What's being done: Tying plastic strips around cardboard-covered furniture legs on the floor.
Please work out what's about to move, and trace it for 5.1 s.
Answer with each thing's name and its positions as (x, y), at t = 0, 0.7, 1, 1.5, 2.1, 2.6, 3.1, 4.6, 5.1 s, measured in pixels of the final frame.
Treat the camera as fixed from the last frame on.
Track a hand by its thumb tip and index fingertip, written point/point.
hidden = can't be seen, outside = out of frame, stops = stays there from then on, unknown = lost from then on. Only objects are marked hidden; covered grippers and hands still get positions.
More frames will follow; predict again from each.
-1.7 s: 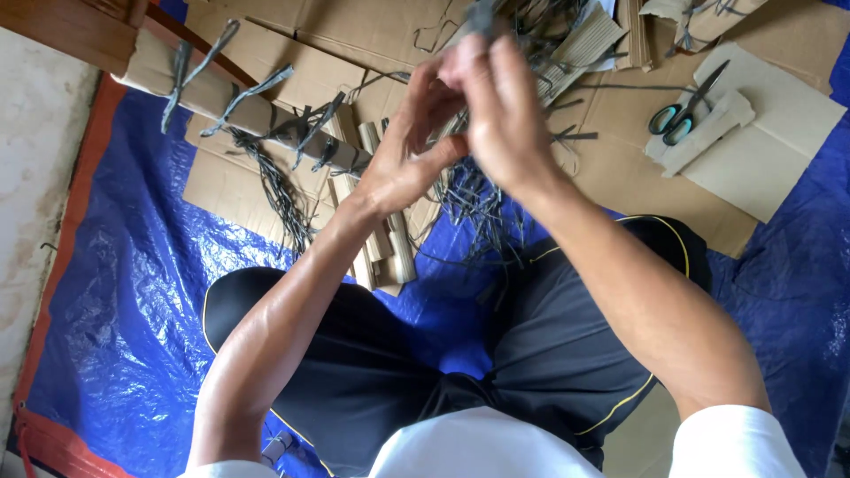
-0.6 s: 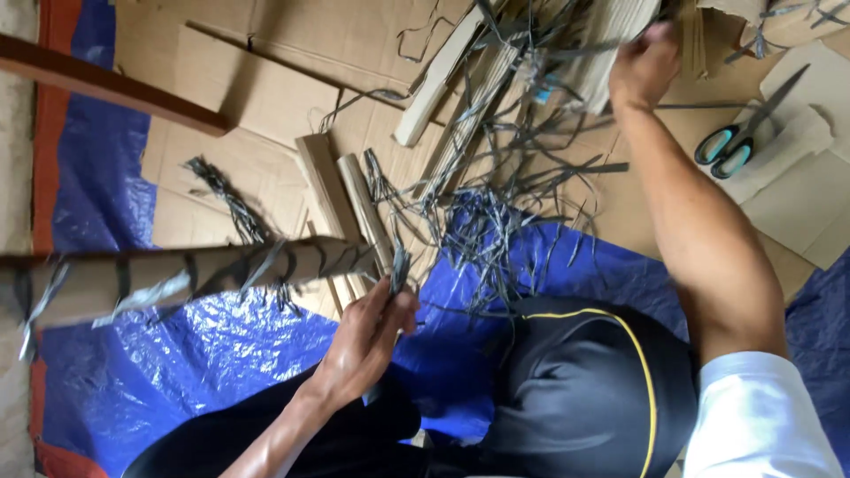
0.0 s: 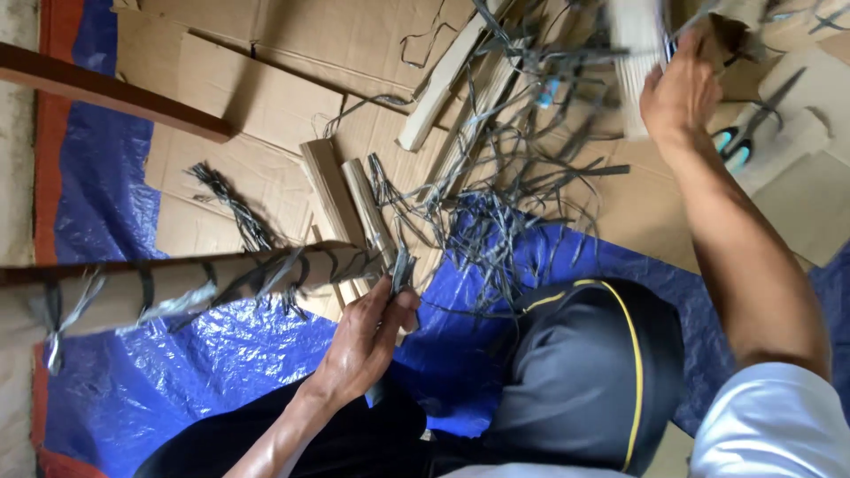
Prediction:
small bunch of grey plastic strips: (402, 272) (407, 242) (404, 226) hidden hidden hidden hidden hidden hidden
stack of corrugated and printed cardboard pieces: (640, 60) (521, 172) (516, 180) (553, 182) (454, 207) (472, 232) (434, 242) (437, 203) (412, 257)
bunch of narrow brown cardboard strips: (348, 212) (348, 212) (348, 212) (348, 212) (348, 212) (348, 212) (348, 212) (303, 227) (335, 309)
left hand: (403, 301)/(407, 304) (420, 260)/(430, 270) (419, 238)/(429, 246) (484, 233)/(444, 180) (443, 201)/(427, 164) (444, 204)/(441, 185) (375, 209)/(391, 194) (360, 278)/(326, 284) (409, 398)/(383, 361)
right hand: (665, 68)/(691, 42) (550, 206)/(560, 165) (556, 203)/(572, 182) (587, 213)/(593, 156) (591, 152)/(638, 92) (489, 216)/(504, 175) (538, 157)/(533, 139) (452, 212)/(473, 162) (437, 262)/(434, 223)

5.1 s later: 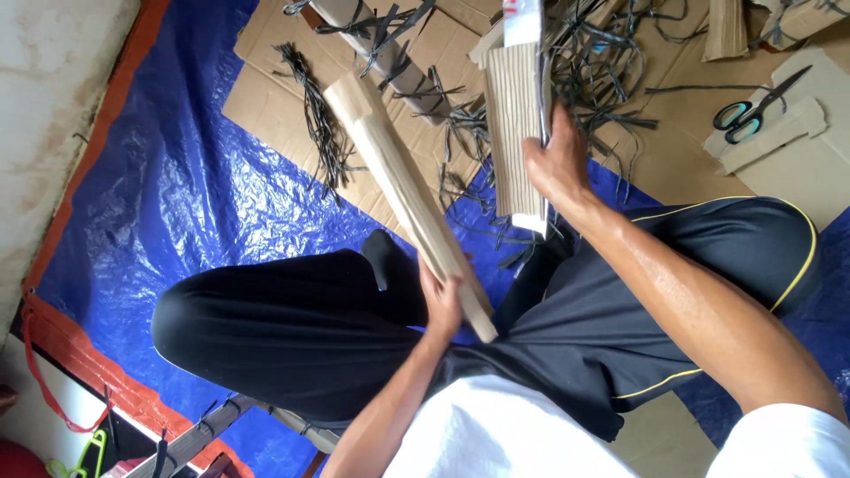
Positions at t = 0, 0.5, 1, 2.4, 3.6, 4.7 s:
stack of corrugated and printed cardboard pieces: (518, 126) (533, 122) (559, 124) (666, 144) (646, 244) (646, 244)
bunch of narrow brown cardboard strips: (405, 199) (465, 134) (556, 95) (646, 146) (615, 234) (615, 234)
pale folded cardboard piece: (770, 137) (770, 137) (770, 137) (770, 137) (766, 59) (664, 84)
short folded brown cardboard piece: (726, 29) (726, 29) (726, 29) (726, 29) (726, 29) (682, 46)
left hand: (456, 277)/(440, 243) (498, 238)/(446, 195) (511, 222)/(520, 138) (661, 185)/(635, 142) (594, 110)/(590, 90) (566, 76)/(555, 50)
right hand: (535, 139)/(541, 110) (542, 148)/(557, 110) (532, 127)/(560, 83) (609, 174)/(650, 164) (715, 130)/(760, 116) (651, 105)/(699, 83)

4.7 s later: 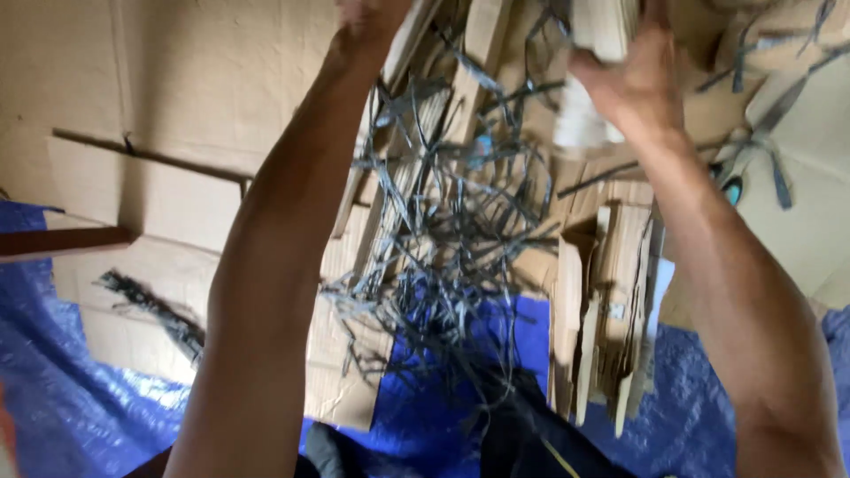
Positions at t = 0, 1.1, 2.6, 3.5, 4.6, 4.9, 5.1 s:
bundle of long folded cardboard strips: (405, 119) (397, 140) hidden hidden hidden hidden hidden
pale folded cardboard piece: (595, 73) (544, 142) hidden hidden hidden hidden hidden
short folded brown cardboard piece: (604, 33) (454, 198) hidden hidden hidden hidden hidden
left hand: (438, 57)/(403, 18) (361, 194)/(297, 87) unknown
right hand: (589, 61)/outside (451, 177)/(435, 139) outside unknown

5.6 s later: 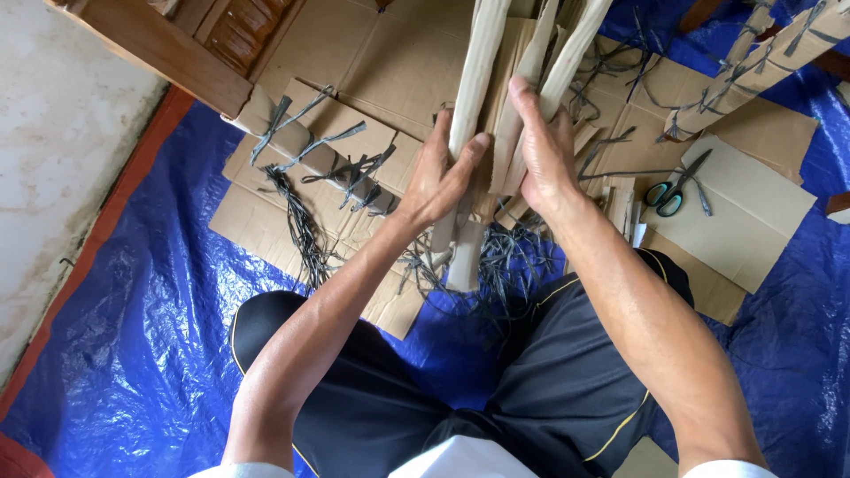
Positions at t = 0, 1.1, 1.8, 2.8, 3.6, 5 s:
bundle of long folded cardboard strips: (502, 106) (483, 114) (473, 112) (473, 112) (479, 114) (471, 120)
pale folded cardboard piece: (564, 66) (528, 82) (504, 98) (493, 105) (516, 89) (507, 90)
left hand: (485, 137)/(468, 120) (461, 138)/(442, 106) (464, 152)/(413, 89) (463, 162)/(422, 99) (475, 175)/(434, 95) (453, 139)/(442, 127)
right hand: (521, 95)/(520, 91) (478, 127)/(487, 117) (469, 144)/(480, 118) (450, 144)/(481, 112) (473, 136)/(484, 112) (465, 136)/(465, 130)

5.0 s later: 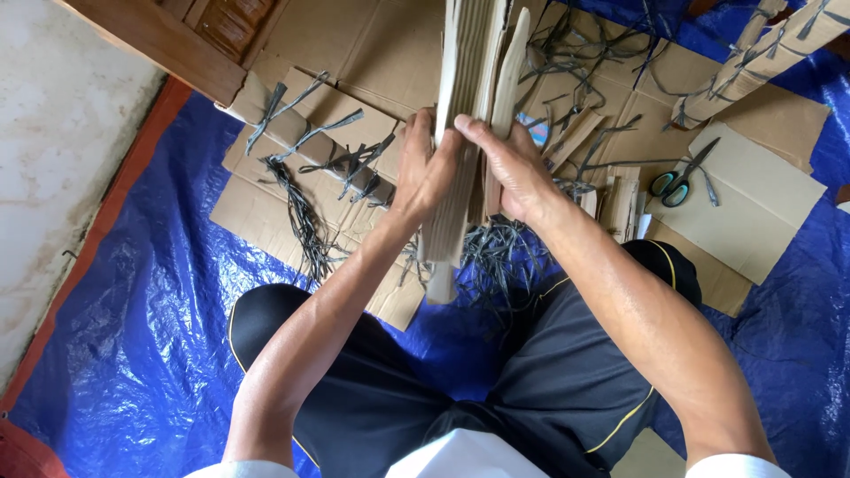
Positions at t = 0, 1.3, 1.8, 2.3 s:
bundle of long folded cardboard strips: (471, 113) (513, 92) (515, 89) (522, 90)
pale folded cardboard piece: (509, 82) (576, 59) (579, 55) (588, 57)
left hand: (454, 132)/(443, 121) (422, 146)/(465, 164) (429, 146)/(462, 162) (434, 148)/(465, 169)
right hand: (466, 130)/(466, 124) (514, 94)/(532, 81) (519, 93)/(541, 84) (523, 92)/(537, 85)

